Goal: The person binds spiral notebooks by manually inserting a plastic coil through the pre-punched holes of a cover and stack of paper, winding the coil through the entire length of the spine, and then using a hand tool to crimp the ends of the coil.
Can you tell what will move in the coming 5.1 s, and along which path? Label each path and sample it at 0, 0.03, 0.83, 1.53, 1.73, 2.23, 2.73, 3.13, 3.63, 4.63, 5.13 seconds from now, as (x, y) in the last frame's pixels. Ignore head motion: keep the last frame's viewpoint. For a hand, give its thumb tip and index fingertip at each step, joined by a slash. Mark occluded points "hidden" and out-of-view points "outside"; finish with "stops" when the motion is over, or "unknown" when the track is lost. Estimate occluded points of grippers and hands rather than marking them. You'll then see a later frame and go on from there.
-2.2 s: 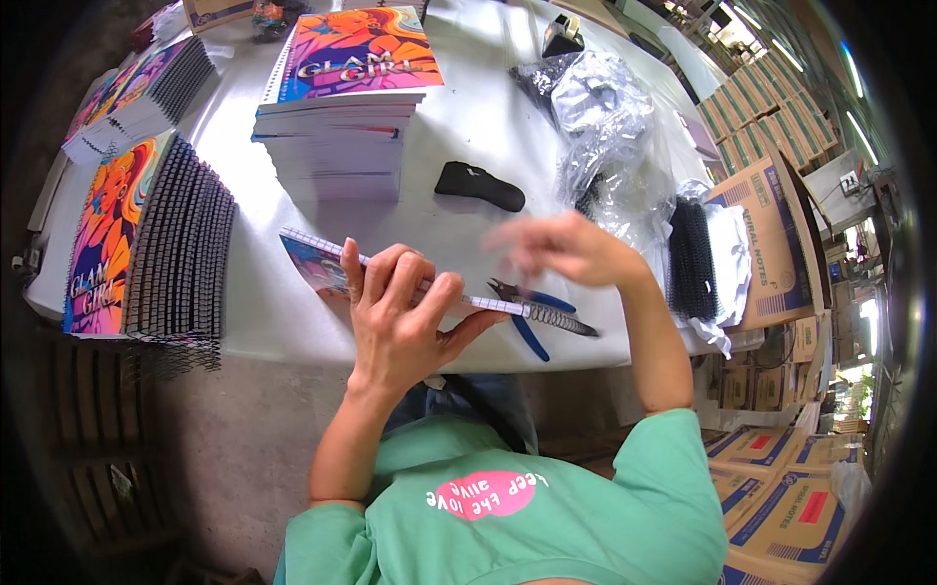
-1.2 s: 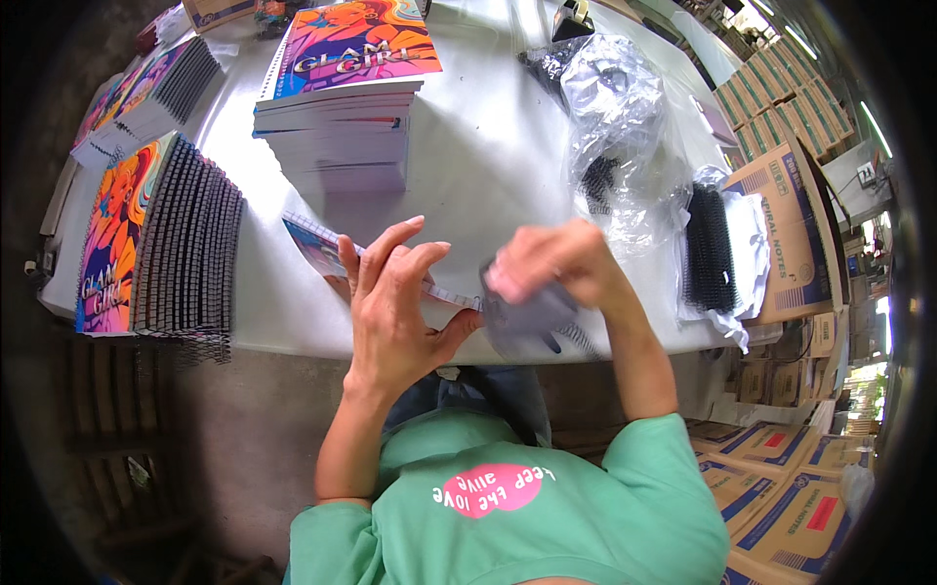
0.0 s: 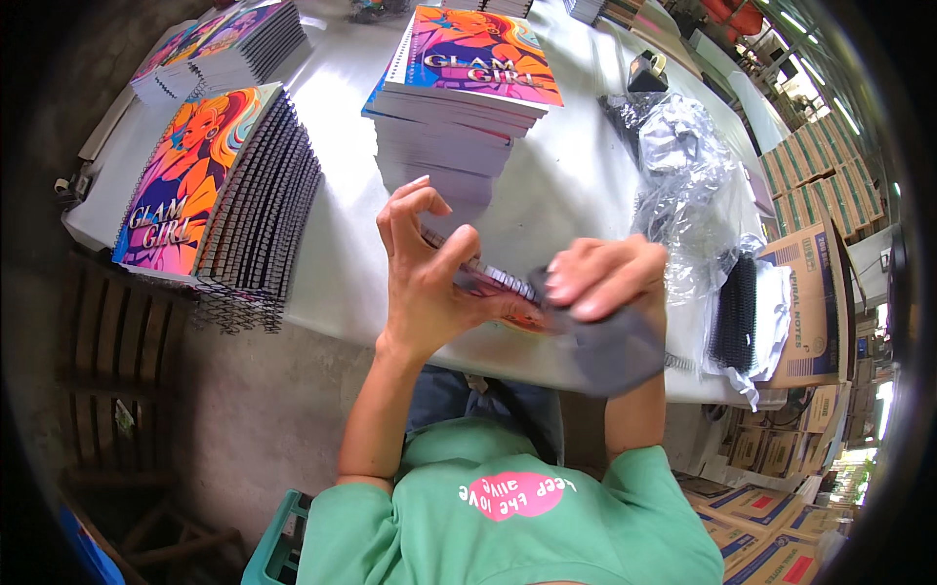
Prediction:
black rubber pad: (605, 341) (566, 313) (553, 238) (473, 235) (559, 208) stops
blue-handled pliers: (591, 354) (591, 354) (591, 354) (591, 354) (591, 354) (552, 345) (502, 368) (585, 317) (588, 319) stops
Glam Girl notebook: (490, 290) (489, 290) (515, 310) (512, 298) (504, 295) (500, 256) (497, 235) (476, 257) (280, 227) (202, 181) (189, 176)
black spiral coil: (564, 307) (606, 332) (550, 305) (526, 286) (519, 276) (506, 226) (507, 216) (482, 201) (235, 137) (271, 188) (232, 181)
left hand: (526, 314)/(468, 257) (525, 312)/(465, 255) (497, 294)/(428, 243) (482, 282)/(411, 232) (433, 248)/(419, 253) (451, 277)/(436, 246) (443, 291)/(448, 258) (345, 269)/(349, 238) (156, 358)/(102, 329) (99, 259)/(136, 214) (78, 349)/(72, 299)
right hand: (574, 273)/(551, 271) (568, 263)/(542, 257) (528, 249)/(505, 233) (517, 237)/(491, 216) (582, 278)/(587, 226) (541, 363)/(555, 313) (526, 369)/(483, 327) (567, 332)/(587, 292) (467, 126)/(495, 59) (265, 74)/(267, 71) (323, 40)/(340, 9)

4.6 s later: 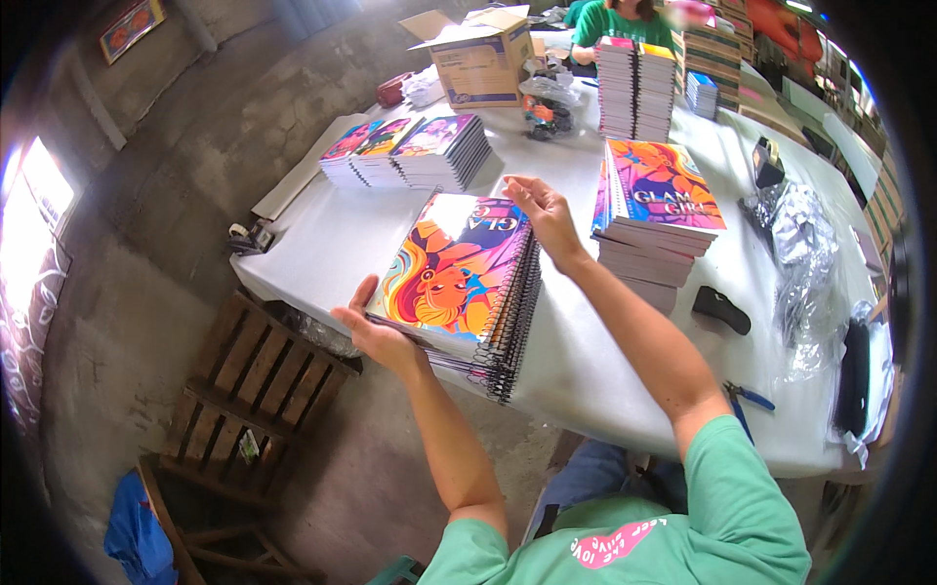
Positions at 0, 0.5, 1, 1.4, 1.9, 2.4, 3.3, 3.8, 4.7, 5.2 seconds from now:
Glam Girl notebook: (660, 184) (660, 184) (664, 185) (680, 191) (741, 180) (673, 370) (683, 372) (680, 380) (684, 362) (687, 355)
black spiral coil: hidden hidden hidden hidden hidden hidden hidden hidden (791, 414) (796, 379)
left hand: (336, 305)/(373, 279) (331, 373)/(321, 330) (654, 233)/(609, 201) (686, 253)/(643, 205) (696, 230)/(651, 187) (695, 372)/(701, 357) (711, 388)/(696, 382) (714, 392)/(702, 383) (746, 386)/(715, 365) (741, 386)/(734, 352)
right hand: (507, 189)/(501, 185) (565, 173)/(569, 146) (684, 186)/(687, 205) (705, 192)/(708, 196) (771, 217)/(781, 209) (703, 388)/(720, 337) (836, 382)/(868, 367) (861, 363)/(867, 358) (810, 372)/(810, 322) (790, 375)/(785, 351)

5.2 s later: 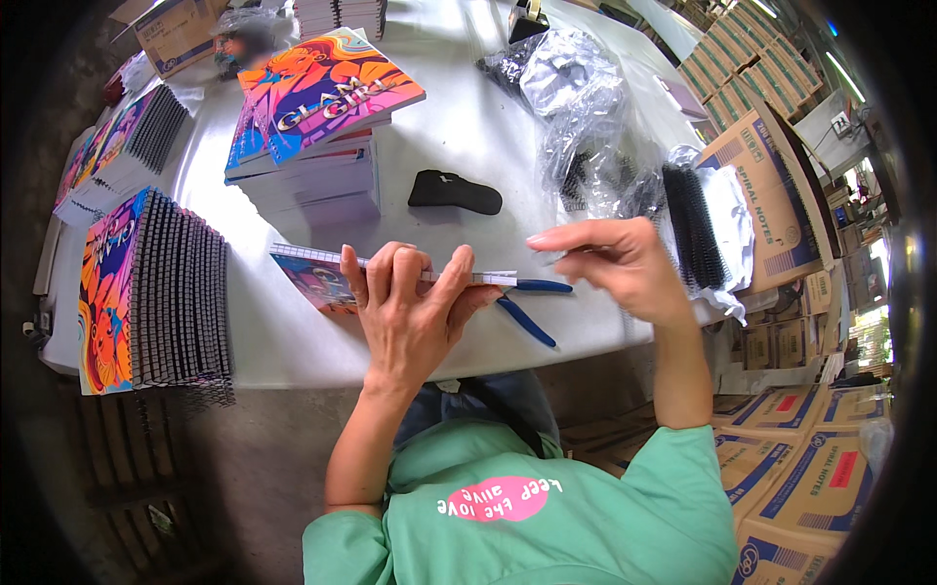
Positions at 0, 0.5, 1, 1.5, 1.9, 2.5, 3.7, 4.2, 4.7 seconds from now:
black rubber pad: (454, 192) (454, 192) (454, 192) (454, 192) (452, 191) (589, 314) (402, 266) stops
Glam Girl notebook: (392, 278) (392, 278) (394, 283) (390, 281) (390, 297) (389, 298) (382, 296) (391, 288) (381, 294)
black spiral coil: (578, 272) (545, 281) (546, 290) (543, 293) (556, 309) (551, 325) (517, 281) (501, 261) (514, 268)
left hand: (493, 293)/(462, 255) (499, 291)/(464, 260) (499, 292)/(457, 253) (497, 299)/(461, 278) (477, 321)/(433, 293) (485, 310)/(424, 303) (448, 290)/(384, 275) (442, 284)/(383, 274) (454, 290)/(390, 283)
right hand: (567, 267)/(546, 236) (528, 283)/(512, 265) (518, 307)/(505, 268) (516, 309)/(510, 282) (483, 222)/(464, 183) (525, 289)/(502, 285) (488, 286)/(478, 255) (476, 271)/(479, 244) (481, 285)/(477, 262)

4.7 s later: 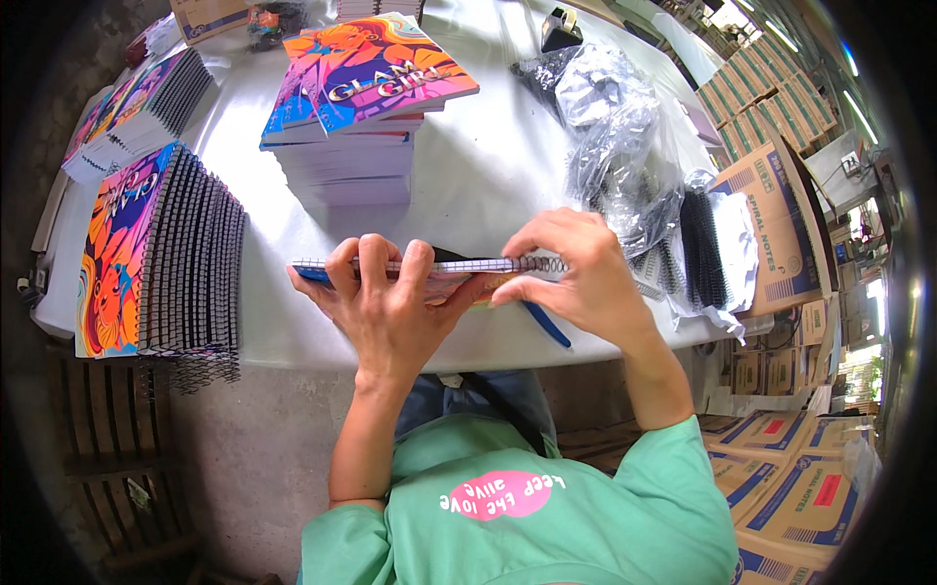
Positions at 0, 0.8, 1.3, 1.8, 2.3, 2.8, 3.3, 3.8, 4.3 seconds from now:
black rubber pad: (444, 253) (444, 253) (444, 253) (461, 270) (535, 303) (522, 264) (525, 347) (427, 251) (500, 234)
Glam Girl notebook: (413, 278) (412, 278) (411, 295) (411, 315) (409, 314) (408, 316) (412, 299) (440, 299) (453, 312)
black spiral coil: (548, 265) (601, 277) (561, 287) (576, 338) (570, 331) (551, 323) (536, 332) (509, 305) (480, 300)
left hand: (484, 281)/(424, 267) (456, 282)/(425, 267) (474, 312)/(422, 297) (474, 332)/(410, 303) (482, 326)/(416, 294) (476, 328)/(398, 294) (462, 323)/(391, 283) (450, 315)/(375, 279) (432, 308)/(339, 269)
right hand: (514, 278)/(513, 255) (475, 307)/(501, 247) (516, 296)/(498, 277) (490, 293)/(473, 252) (529, 307)/(506, 308) (520, 286)/(496, 283) (495, 275)/(471, 269) (481, 256)/(452, 245) (457, 260)/(424, 245)

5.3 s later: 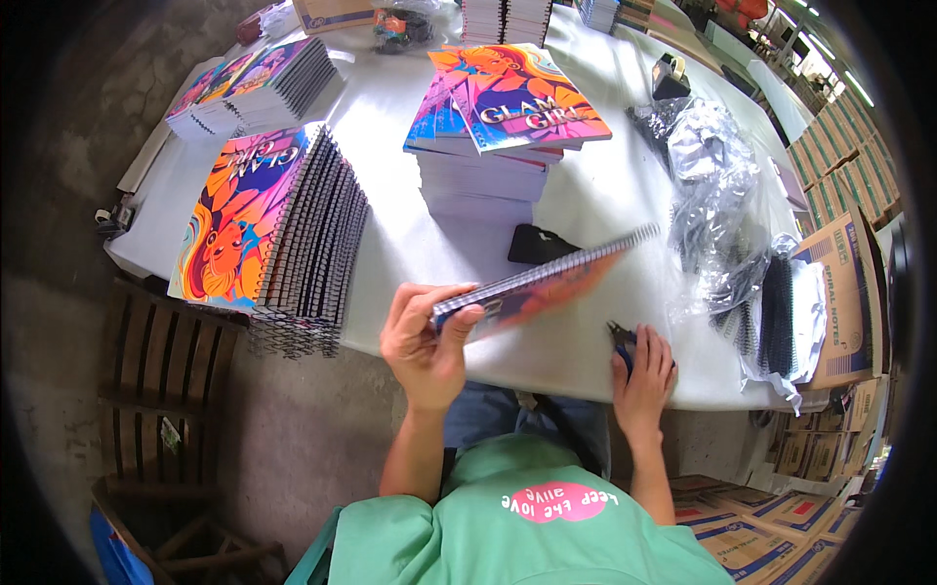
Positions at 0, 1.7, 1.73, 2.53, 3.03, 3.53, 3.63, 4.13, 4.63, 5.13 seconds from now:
Glam Girl notebook: (530, 295) (191, 251) (187, 231) (237, 208) stops
Glam Girl notebook: (518, 98) (518, 98) (518, 98) (518, 98) (591, 86) (538, 329) (532, 325) (513, 317) stops
black spiral coil: (549, 269) (128, 210) (125, 198) (189, 212) (189, 212) hidden hidden hidden hidden hidden
black spiral coil: hidden hidden hidden hidden hidden hidden hidden (780, 245) (683, 340) (660, 340)
left hand: (478, 302)/(463, 288) (123, 352)/(96, 356) (122, 333)/(95, 341) (158, 409)/(128, 359) (491, 191)/(434, 142) (549, 331)/(565, 321) (556, 332)/(559, 318) (568, 331)/(558, 318) (595, 339)/(566, 320) (614, 340)/(583, 321)
right hand: (615, 362)/(644, 324) (309, 81)/(308, 52) (282, 71)/(282, 47) (494, 51)/(528, 21) (638, 121)/(647, 118) (770, 281)/(775, 275) (739, 261)/(751, 259) (786, 251)/(800, 214) (655, 332)/(647, 305) (647, 340)/(642, 317)

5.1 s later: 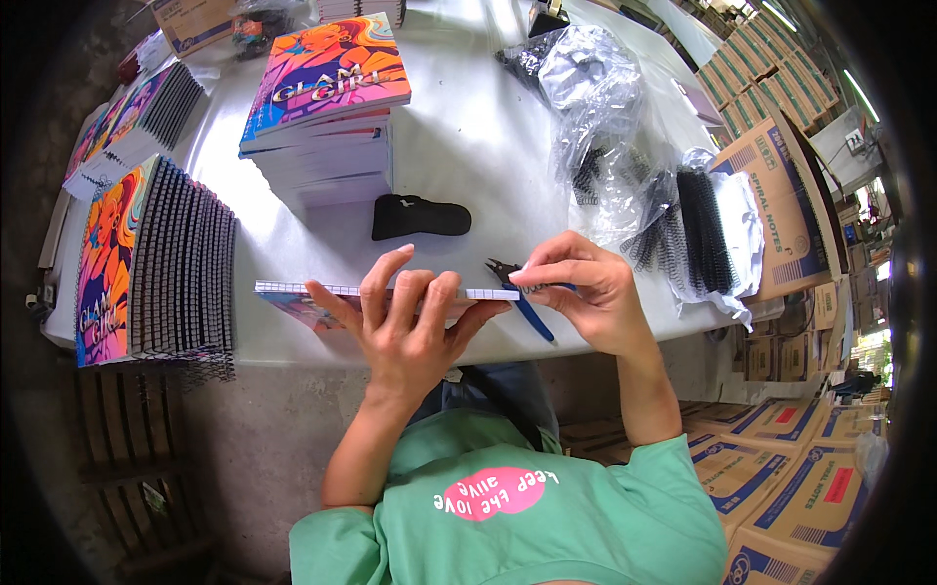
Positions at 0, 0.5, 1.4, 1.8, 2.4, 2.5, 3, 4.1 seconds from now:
black rubber pad: (420, 216) (420, 216) (420, 216) (420, 216) (420, 216) (420, 216) (419, 220) (490, 288)
Glam Girl notebook: (387, 300) (394, 298) (394, 299) (398, 301) (400, 307) (401, 306) (387, 320) (369, 327)
black spiral coil: (549, 290) (553, 291) (554, 286) (553, 284) (556, 300) (561, 313) (577, 347) (535, 344)
left hand: (498, 300)/(451, 288) (507, 302)/(452, 294) (499, 288)/(479, 276) (519, 287)/(497, 280) (496, 306)/(443, 275) (500, 307)/(442, 286) (472, 330)/(427, 324) (490, 338)/(412, 268)
right hand: (535, 293)/(516, 269) (546, 292)/(521, 277) (534, 296)/(526, 271) (542, 286)/(536, 266) (561, 306)/(545, 287) (558, 308)/(532, 298) (451, 238)/(444, 210) (500, 293)/(482, 296)

